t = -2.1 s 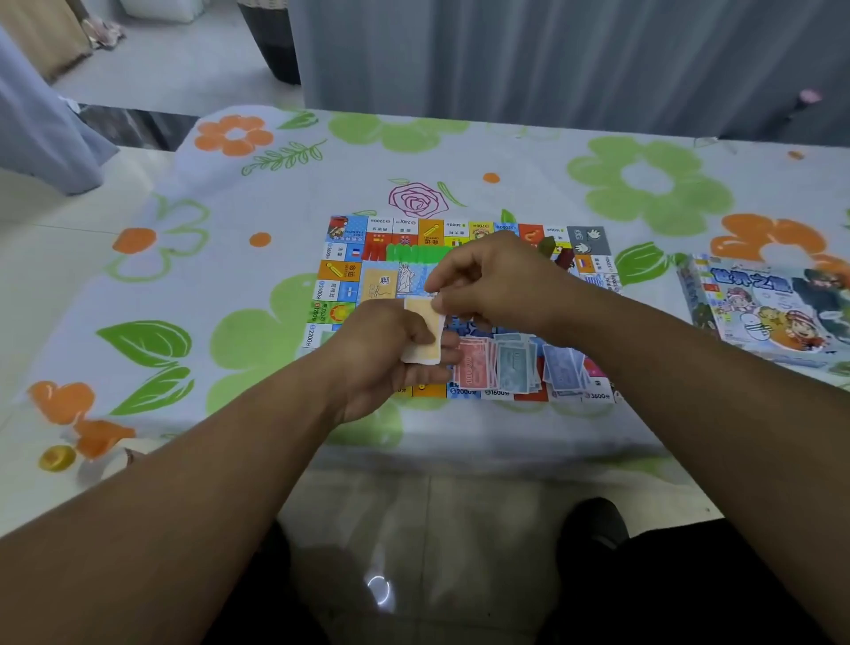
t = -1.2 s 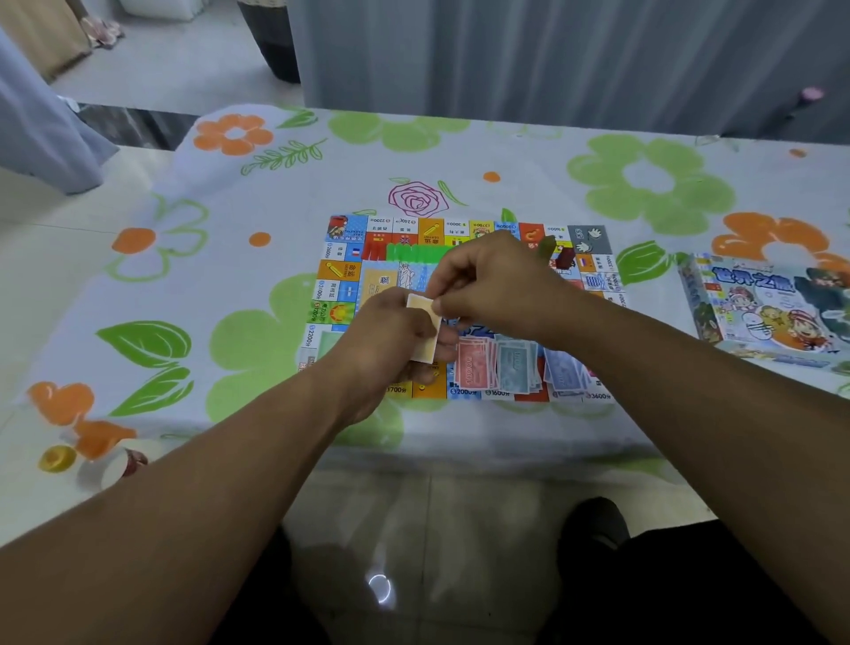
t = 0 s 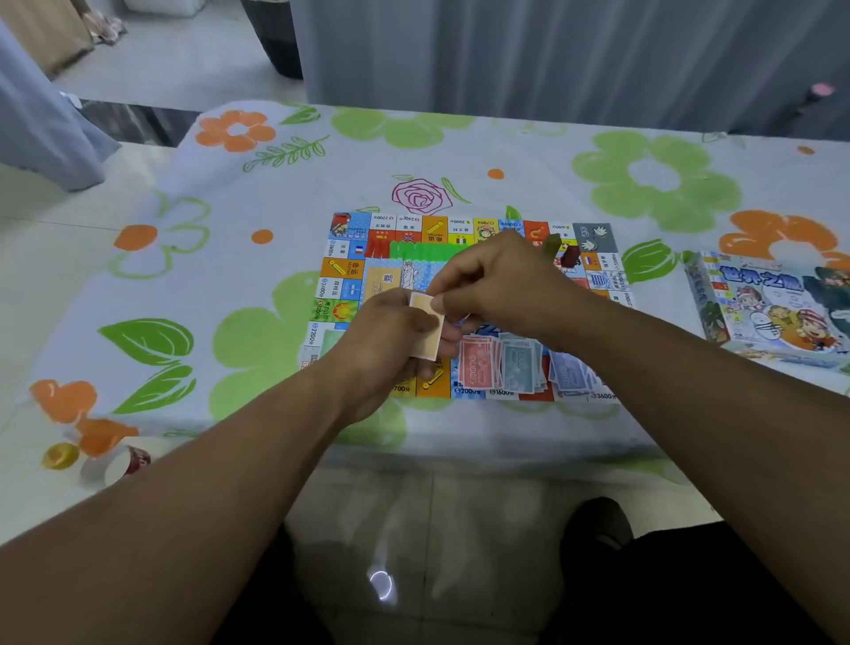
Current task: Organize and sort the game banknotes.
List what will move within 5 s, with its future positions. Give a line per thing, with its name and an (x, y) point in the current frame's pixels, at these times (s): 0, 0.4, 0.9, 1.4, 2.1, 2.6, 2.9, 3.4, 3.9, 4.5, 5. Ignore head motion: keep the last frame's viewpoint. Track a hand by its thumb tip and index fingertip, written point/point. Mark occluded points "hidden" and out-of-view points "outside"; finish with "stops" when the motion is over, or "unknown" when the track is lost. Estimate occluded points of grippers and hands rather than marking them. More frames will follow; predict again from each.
yellow banknote stack: (425, 326) (425, 333) (437, 346) (432, 346) (428, 344) (433, 349) (433, 349) (433, 349) (433, 349) hidden hidden
red banknote stack: (479, 362) (479, 362) (479, 362) (479, 362) (479, 362) (479, 362) (479, 362) (476, 353) (480, 345) (468, 326) (473, 329)
left hand: (424, 320)/(444, 307) (424, 327)/(446, 315) (384, 338)/(396, 345) (435, 398)/(445, 380) (435, 395)/(445, 380) (425, 395)/(443, 381) (468, 415)/(478, 398) (475, 413)/(482, 400) (477, 393)/(480, 389) (478, 343)/(493, 323) (479, 346)/(503, 318)
right hand: (441, 304)/(435, 300) (436, 315)/(435, 305) (451, 332)/(452, 323) (437, 338)/(437, 332) (436, 348)/(439, 326) (450, 309)/(450, 294) (481, 353)/(477, 326) (477, 358)/(488, 339) (488, 346)/(486, 333) (475, 303)/(469, 290) (479, 305)/(474, 299)

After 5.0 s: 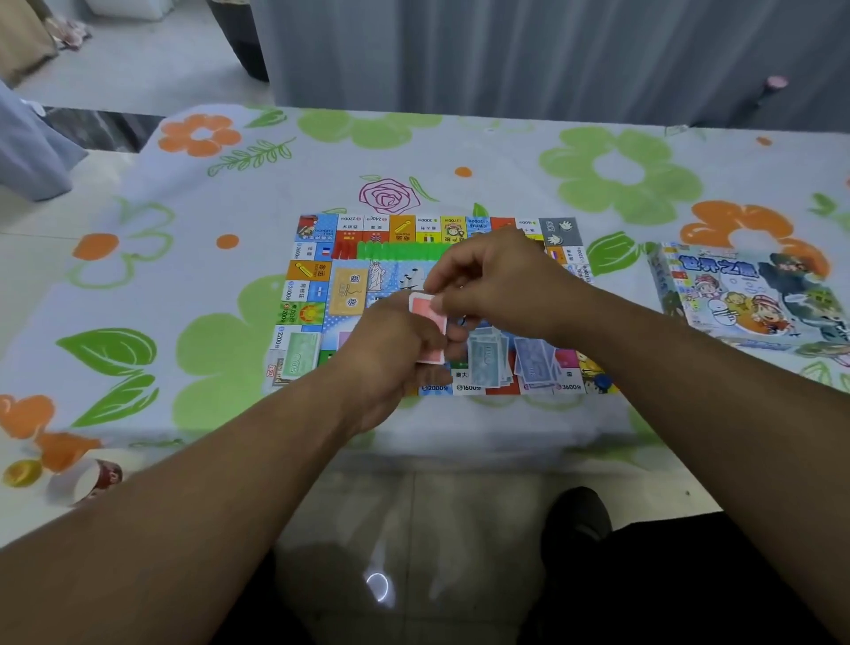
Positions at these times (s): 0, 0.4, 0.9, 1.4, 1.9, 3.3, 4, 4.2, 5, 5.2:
red banknote stack: (428, 326) (439, 324) (440, 321) (432, 320) (433, 329) (438, 338) (440, 338) (438, 337) (447, 354) (447, 348)
left hand: (439, 342)/(462, 315) (442, 346)/(459, 312) (440, 345)/(457, 320) (435, 345)/(461, 322) (437, 351)/(457, 326) (439, 353)/(460, 340) (441, 344)/(460, 337) (440, 347)/(459, 338) (402, 332)/(412, 336) (429, 371)/(454, 377)
right hand: (439, 303)/(433, 296) (417, 285)/(435, 306) (425, 286)/(443, 315) (449, 297)/(438, 292) (443, 318)/(438, 300) (446, 317)/(445, 310) (446, 320)/(448, 314) (444, 328)/(447, 314) (450, 346)/(456, 334) (450, 345)/(456, 333)

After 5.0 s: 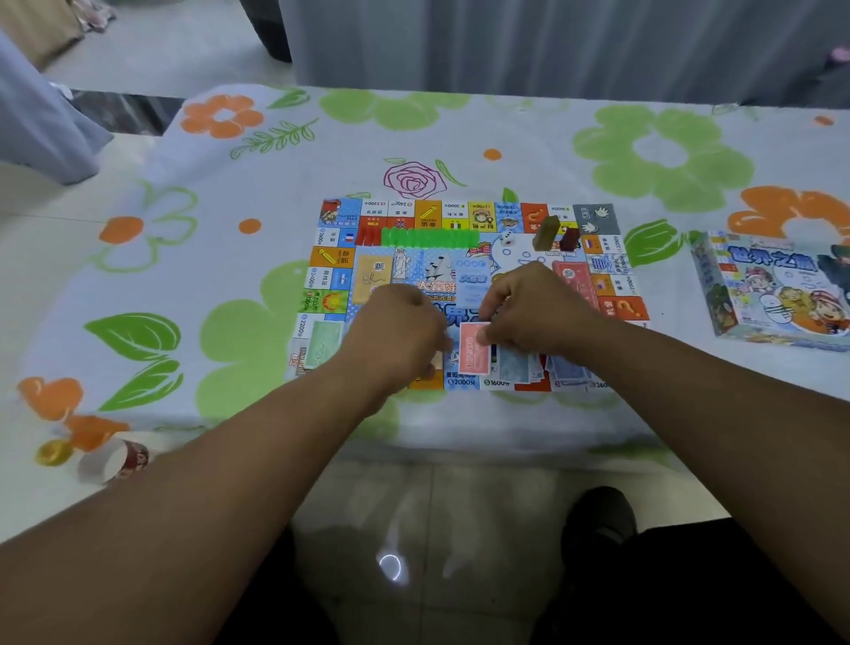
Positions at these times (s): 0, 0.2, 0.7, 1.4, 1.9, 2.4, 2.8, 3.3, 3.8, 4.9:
teal banknote stack: (517, 364) (517, 364) (517, 364) (517, 364) (517, 364) (524, 345) (525, 347) (527, 349) (534, 332) (576, 370)
left hand: (429, 324)/(439, 328) (457, 366)/(482, 372) (468, 385)/(482, 371) (466, 382)/(483, 373) (460, 366)/(475, 349) (505, 398)/(527, 374) (508, 399)/(520, 378) (510, 401)/(518, 382) (518, 338)/(515, 327) (543, 299)/(580, 312)
right hand: (478, 338)/(484, 326) (477, 337)/(484, 325) (486, 335)/(486, 324) (486, 320)/(486, 302) (508, 354)/(506, 311) (515, 377)/(514, 324) (524, 359)/(522, 335) (526, 344)/(523, 337) (519, 319)/(505, 309) (519, 239)/(540, 289)

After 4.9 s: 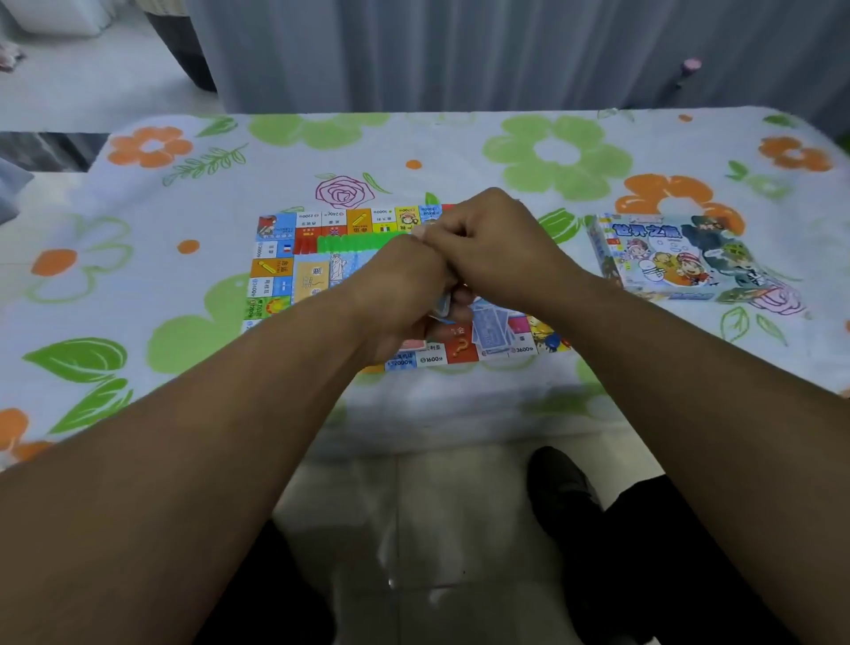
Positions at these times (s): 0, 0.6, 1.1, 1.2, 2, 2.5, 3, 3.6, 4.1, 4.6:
teal banknote stack: (442, 307) (445, 281) (428, 278) (430, 280) (439, 283) (441, 286) (445, 313) stops
left hand: (446, 275)/(474, 281) (434, 309)/(472, 288) (424, 308)/(452, 287) (429, 310)/(457, 293) (438, 305)/(464, 289) (441, 307)/(464, 296) (395, 298)/(407, 302) (452, 365)/(465, 347) stops
right hand: (418, 227)/(444, 267) (454, 269)/(443, 257) (441, 271)/(434, 258) (443, 272)/(436, 261) (448, 276)/(440, 278) (450, 294)/(446, 280) (453, 315)/(455, 307) (452, 315)/(450, 309) (451, 316)/(454, 303) (458, 307)/(454, 300)

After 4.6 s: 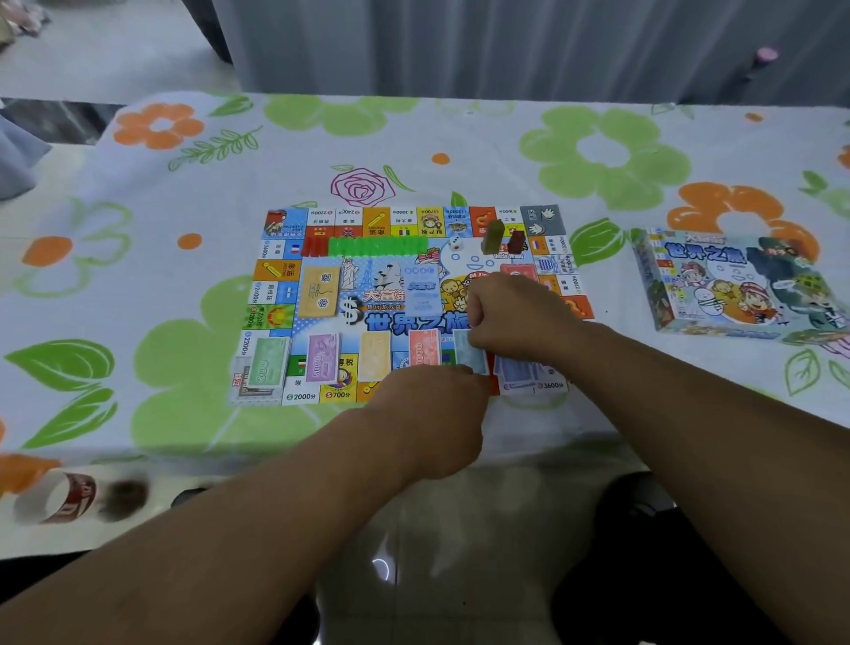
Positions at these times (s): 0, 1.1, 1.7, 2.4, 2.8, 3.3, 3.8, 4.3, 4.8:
blue-violet banknote stack: (518, 372) (525, 359) (541, 350) (508, 308) (512, 318) (500, 315) (502, 318) (512, 315) (508, 307)
left hand: (469, 407)/(484, 381) (515, 431)/(521, 411) (521, 376)/(524, 362) (504, 326)/(519, 303) (508, 335)/(529, 308) (485, 328)/(514, 316) (486, 328)/(514, 314) (497, 325)/(526, 314) (491, 329)/(518, 322)
right hand: (481, 330)/(478, 322) (520, 376)/(512, 332) (541, 347)/(538, 334) (511, 279)/(501, 271) (476, 280)/(483, 293) (497, 285)/(485, 288) (498, 300)/(489, 289) (505, 316)/(505, 291) (499, 308)/(495, 283)

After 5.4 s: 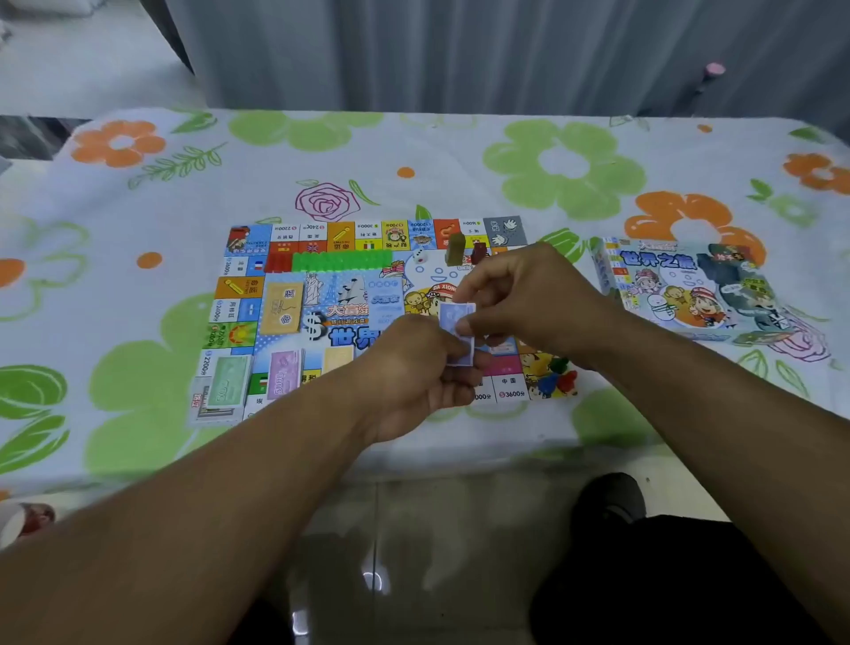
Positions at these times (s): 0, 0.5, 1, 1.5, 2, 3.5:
blue-violet banknote stack: (457, 334) (476, 356) (476, 354) (476, 358) stops
left hand: (457, 349)/(484, 343) (463, 418)/(473, 418) (479, 414)/(492, 374) (477, 418)/(485, 384) (480, 417)/(488, 376) (421, 339)/(428, 336)
right hand: (464, 333)/(462, 309) (480, 353)/(479, 335) (476, 358)/(472, 340) (483, 346)/(480, 322) (482, 353)/(488, 344) (516, 300)/(529, 307)

